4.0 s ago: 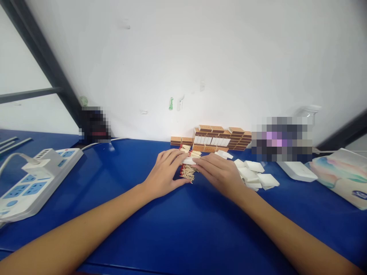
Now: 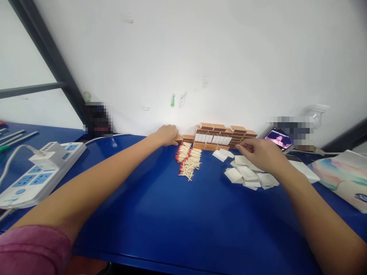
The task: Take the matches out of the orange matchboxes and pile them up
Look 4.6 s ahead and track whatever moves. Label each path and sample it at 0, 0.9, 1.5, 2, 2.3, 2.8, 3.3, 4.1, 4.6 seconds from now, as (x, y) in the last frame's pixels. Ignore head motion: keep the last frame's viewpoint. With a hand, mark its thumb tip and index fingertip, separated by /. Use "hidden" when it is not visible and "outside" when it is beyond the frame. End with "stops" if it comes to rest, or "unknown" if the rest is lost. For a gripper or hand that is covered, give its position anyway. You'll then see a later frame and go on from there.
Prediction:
orange matchbox sleeve: (178, 138) (155, 146) (183, 165) (186, 162) (184, 160) (186, 161) (248, 121) (251, 128) (248, 129)
white matchbox tray: hidden hidden hidden hidden (177, 163) (178, 165) (179, 159) (182, 163) (185, 169)
bunch of red-tipped matches: hidden hidden hidden hidden (177, 163) (178, 165) (179, 158) (182, 162) (185, 168)
left hand: (177, 144)/(175, 138) (160, 155)/(155, 149) (187, 175)/(186, 160) (185, 170)/(184, 159) (185, 168)/(184, 156) (188, 173)/(186, 156) (184, 166)/(181, 152) (185, 170)/(182, 156) (188, 179)/(187, 160)
right hand: (237, 146)/(245, 153) (225, 148)/(228, 154) (189, 165)/(191, 161) (198, 156)/(202, 155) (201, 154)/(198, 159) (196, 157)/(199, 167) (254, 124)/(256, 130) (260, 130)/(258, 134) (241, 134)/(241, 133)

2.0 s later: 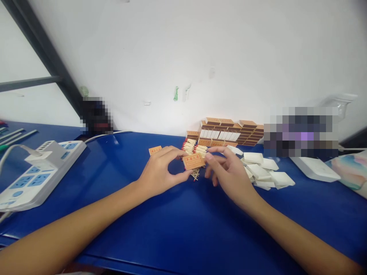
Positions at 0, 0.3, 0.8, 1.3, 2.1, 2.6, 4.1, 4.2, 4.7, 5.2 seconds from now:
orange matchbox sleeve: (193, 161) (192, 159) (194, 161) (263, 113) (263, 122) stops
white matchbox tray: hidden (182, 161) (183, 163) (184, 157) (187, 161) (191, 167) (195, 176) (196, 177) (212, 159) (214, 158)
bunch of red-tipped matches: hidden (182, 161) (183, 163) (184, 156) (187, 161) (191, 167) (195, 175) (196, 177) (212, 158) (214, 159)
left hand: (191, 169)/(189, 157) (191, 167)/(190, 154) (195, 172)/(192, 154) (190, 165)/(186, 150) (191, 169)/(187, 153) (195, 178)/(192, 158) (198, 189)/(200, 165) (198, 189)/(201, 166) (206, 177)/(215, 140) (212, 165)/(218, 134)
right hand: (206, 154)/(209, 153) (209, 151)/(205, 157) (204, 156)/(206, 165) (268, 117)/(269, 124) (272, 124)/(269, 129) (252, 128)/(251, 128) (199, 173)/(201, 181) (199, 174)/(203, 181) (214, 156)/(218, 162) (216, 154)/(221, 160)

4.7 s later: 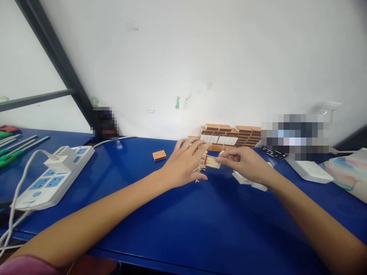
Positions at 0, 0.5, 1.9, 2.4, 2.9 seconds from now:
left hand: (207, 178)/(214, 145) (212, 168)/(218, 139) stops
right hand: (214, 160)/(218, 165) (216, 158)/(221, 163) (219, 160)/(222, 161) (220, 159)/(223, 161) (222, 157)/(224, 160)

